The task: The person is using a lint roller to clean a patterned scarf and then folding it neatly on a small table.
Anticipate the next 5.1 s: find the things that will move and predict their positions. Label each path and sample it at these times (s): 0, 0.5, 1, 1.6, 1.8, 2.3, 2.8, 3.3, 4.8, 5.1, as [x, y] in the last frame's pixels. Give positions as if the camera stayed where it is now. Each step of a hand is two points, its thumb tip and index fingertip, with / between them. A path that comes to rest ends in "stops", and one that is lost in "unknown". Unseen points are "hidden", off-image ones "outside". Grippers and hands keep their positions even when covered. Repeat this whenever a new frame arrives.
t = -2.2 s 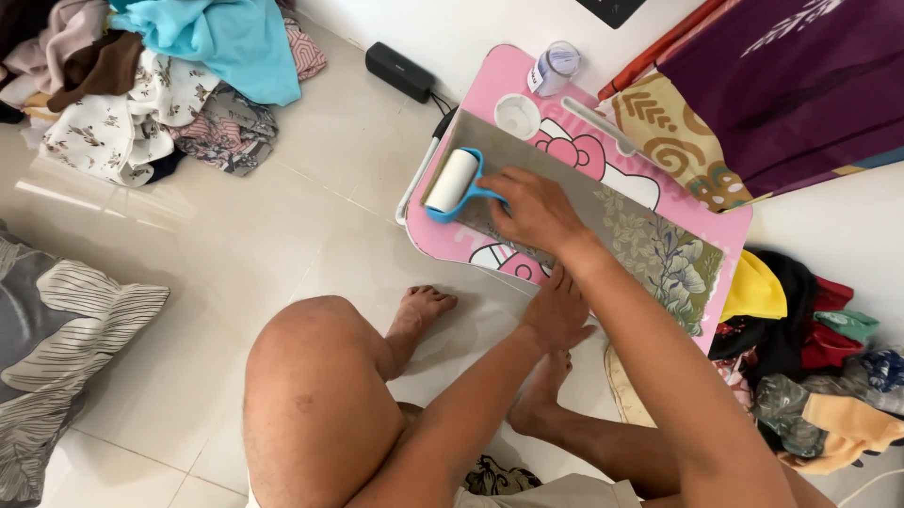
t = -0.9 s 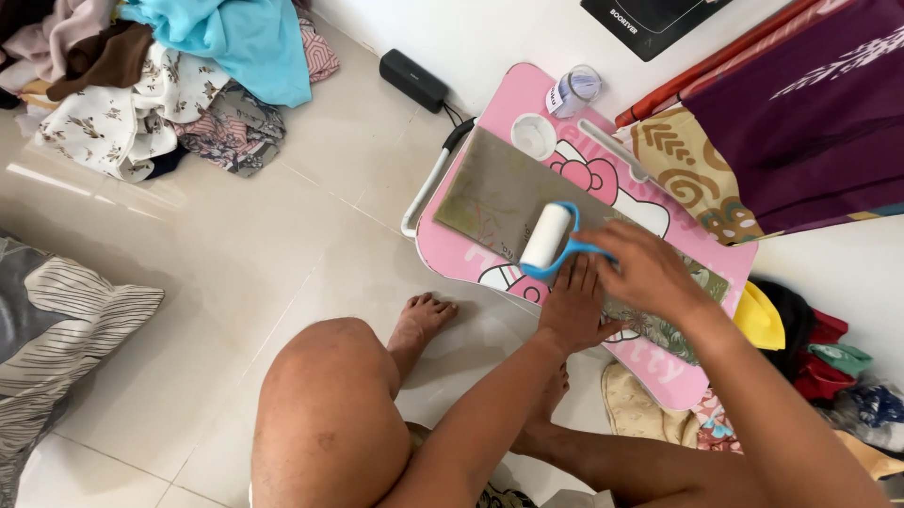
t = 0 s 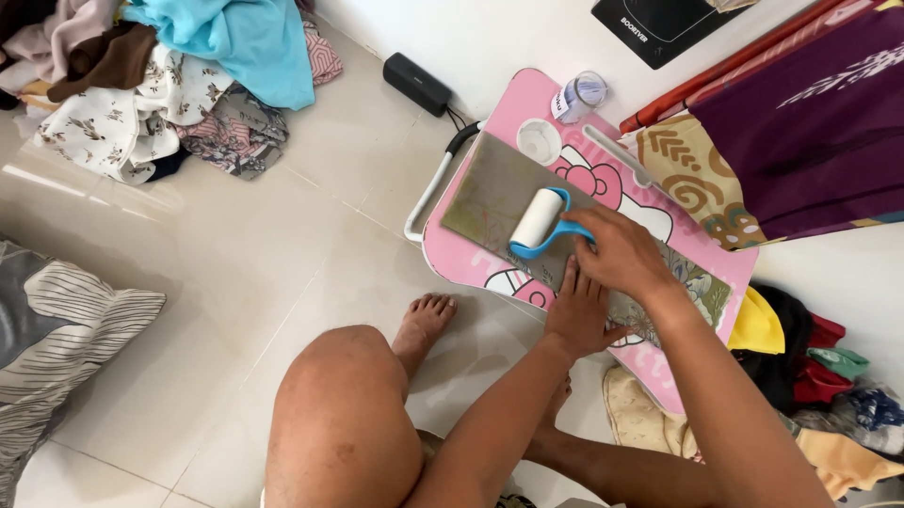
blue-handled lint roller: [549, 223] [498, 164] [545, 173] [622, 224] [601, 209] [537, 158] [530, 209] [532, 206] [607, 269] [670, 309]
left hand: [631, 334]/[606, 274] [624, 330]/[612, 268] [628, 332]/[610, 266] [629, 335]/[607, 267] [630, 335]/[610, 267] [625, 335]/[610, 269] [627, 354]/[615, 288] [623, 354]/[612, 292] [545, 223]/[534, 182] [544, 224]/[533, 181]
right hand: [581, 236]/[562, 219] [533, 182]/[514, 165] [574, 193]/[561, 177] [654, 242]/[641, 224] [632, 230]/[621, 212] [564, 180]/[552, 162] [563, 229]/[547, 211] [566, 228]/[550, 208] [640, 294]/[625, 272] [703, 325]/[686, 306]

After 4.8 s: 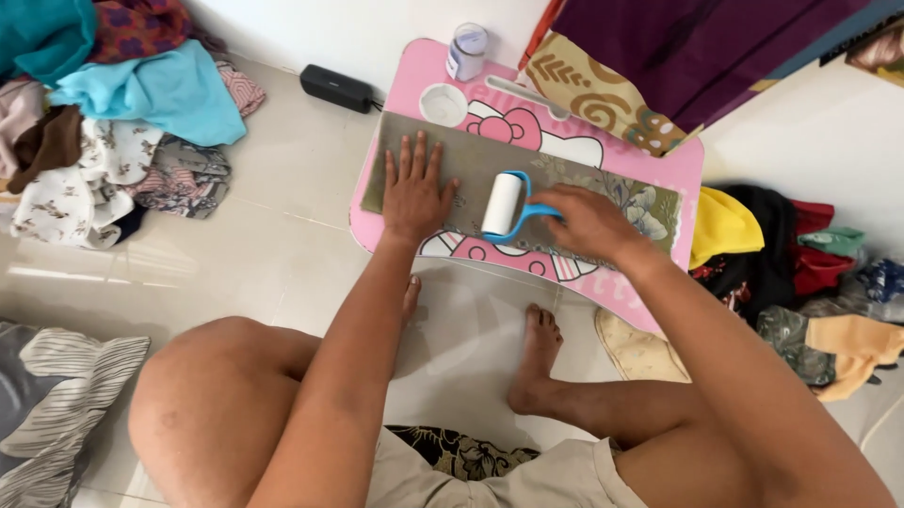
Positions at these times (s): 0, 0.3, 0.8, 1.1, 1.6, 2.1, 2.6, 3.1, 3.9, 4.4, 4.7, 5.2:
blue-handled lint roller: [514, 207] [590, 229] [560, 177] [612, 202] [605, 243] [565, 221] [676, 270] [599, 189] [608, 188] [651, 231] [628, 230] [611, 249]
left hand: [457, 183]/[438, 147] [457, 184]/[437, 147] [475, 184]/[455, 143] stops
right hand: [550, 222]/[532, 205] [624, 235]/[605, 222] [595, 192]/[578, 176] [648, 217]/[630, 205] [637, 254]/[618, 244] [600, 237]/[583, 224] [710, 292]/[695, 270] [637, 198]/[617, 185] [650, 198]/[623, 185] [690, 246]/[669, 232] [667, 246]/[648, 233] [652, 264]/[632, 254]

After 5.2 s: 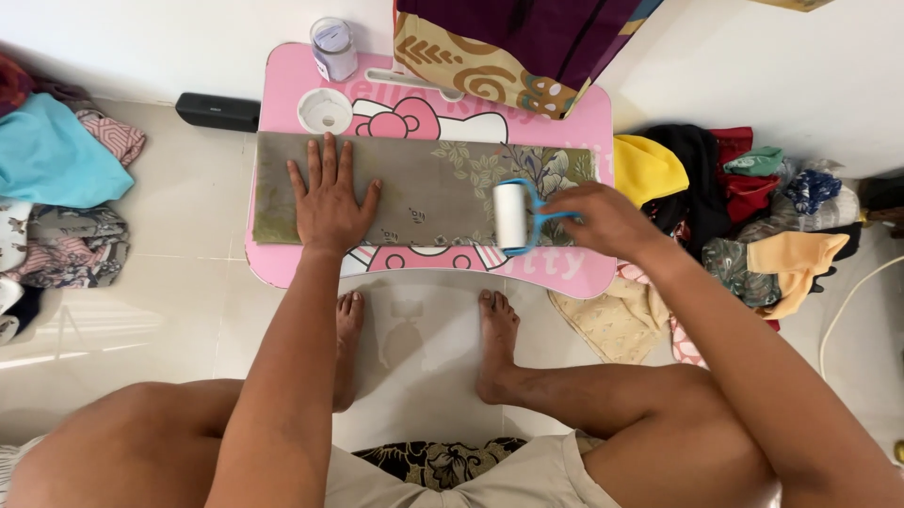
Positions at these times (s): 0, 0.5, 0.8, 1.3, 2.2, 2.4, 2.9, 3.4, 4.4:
blue-handled lint roller: [524, 216] [513, 206] [447, 221] [617, 223] [594, 184] [497, 157] [595, 164] [423, 196] [603, 214]
right hand: [567, 222]/[546, 216] [553, 220]/[536, 209] [488, 227]/[468, 221] [653, 237]/[641, 226] [632, 190]/[615, 179] [538, 162]/[519, 155] [628, 166]/[609, 160] [467, 202]/[441, 197] [641, 226]/[626, 213]

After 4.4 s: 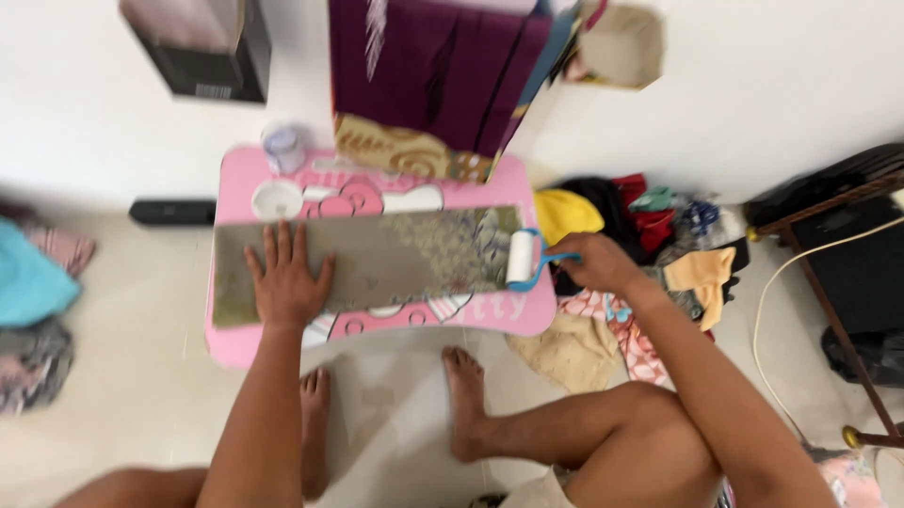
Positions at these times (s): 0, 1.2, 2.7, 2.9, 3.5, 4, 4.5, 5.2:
blue-handled lint roller: [533, 258] [644, 84] [625, 92] stops
grey-green floral scarf: [373, 262] [373, 262] [385, 250] [386, 251] [394, 249] [393, 249] [393, 249] [429, 246]
left hand: [333, 256]/[301, 227] [338, 256]/[304, 223] [239, 309]/[231, 314] [233, 306]/[232, 310] [214, 271]/[195, 275] [254, 285]/[242, 279] [425, 327]/[412, 283] [389, 343]/[394, 297]
right hand: [564, 264]/[549, 254] [645, 129]/[680, 96] [396, 232]/[393, 215] [405, 233]/[396, 217] [335, 261]/[344, 219] [260, 263]/[251, 232] [267, 250]/[261, 237] [475, 261]/[488, 252]

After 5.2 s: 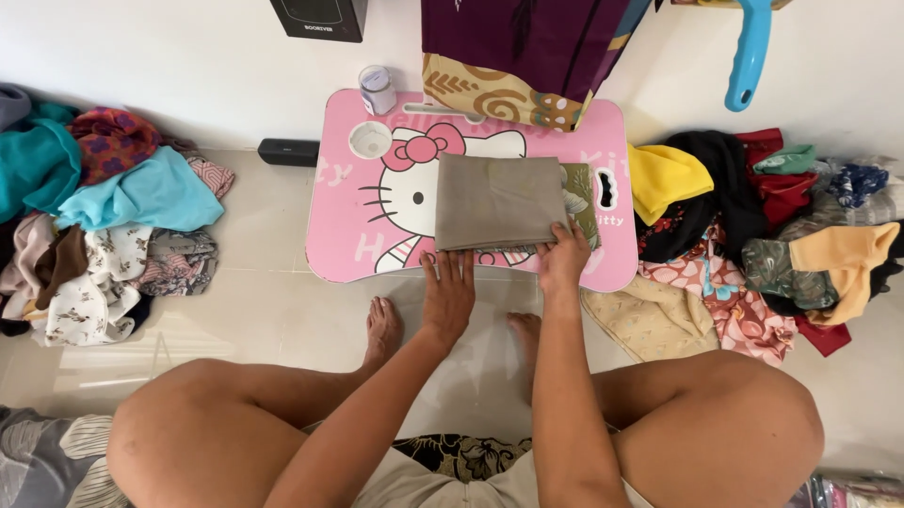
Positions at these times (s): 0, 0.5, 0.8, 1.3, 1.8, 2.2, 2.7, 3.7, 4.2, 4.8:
grey-green floral scarf: [508, 203] [474, 203] [466, 202] [477, 202] [433, 201] [418, 209] [447, 224] [463, 233] [481, 212] [467, 226]
left hand: [458, 294]/[466, 249] [429, 292]/[430, 249] [437, 298]/[427, 249] [491, 252]/[461, 206] [343, 178]/[356, 182] [270, 210]/[255, 202] [309, 254]/[313, 243] [322, 259]/[330, 247] [325, 164]/[324, 173] [333, 190]/[324, 195]
right hand: [555, 222]/[570, 214] [506, 216]/[520, 183] [510, 219]/[514, 187] [505, 207]/[508, 166] [436, 195]/[446, 157] [509, 270]/[518, 217] [575, 277]/[571, 246] [628, 254]/[615, 239] [641, 167]/[640, 162] [485, 200]/[479, 184]

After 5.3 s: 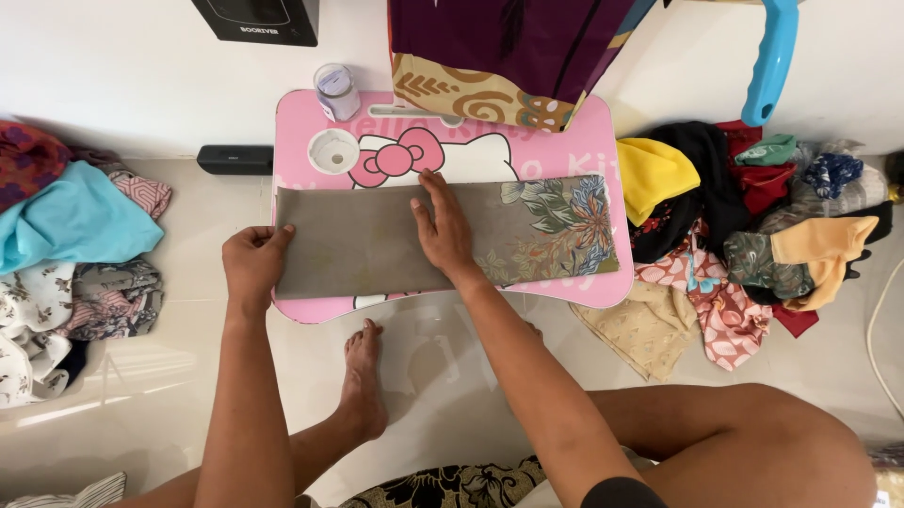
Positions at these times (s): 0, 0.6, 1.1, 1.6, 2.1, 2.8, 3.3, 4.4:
grey-green floral scarf: [446, 237] [443, 232] [447, 229] [440, 227] [505, 222] [526, 211] [535, 224] [465, 227]
left hand: [287, 231]/[280, 237] [286, 221]/[282, 232] [297, 204]/[277, 207] [313, 174]/[316, 182] [549, 126]/[518, 127] [524, 129]/[509, 162] [491, 164]/[478, 170] [429, 192]/[408, 175]
right hand: [415, 201]/[418, 175] [457, 187]/[454, 166] [478, 200]/[478, 174] [450, 173]/[440, 154] [597, 164]/[534, 142] [577, 212]/[582, 188] [601, 203]/[603, 189] [531, 229]/[538, 213]

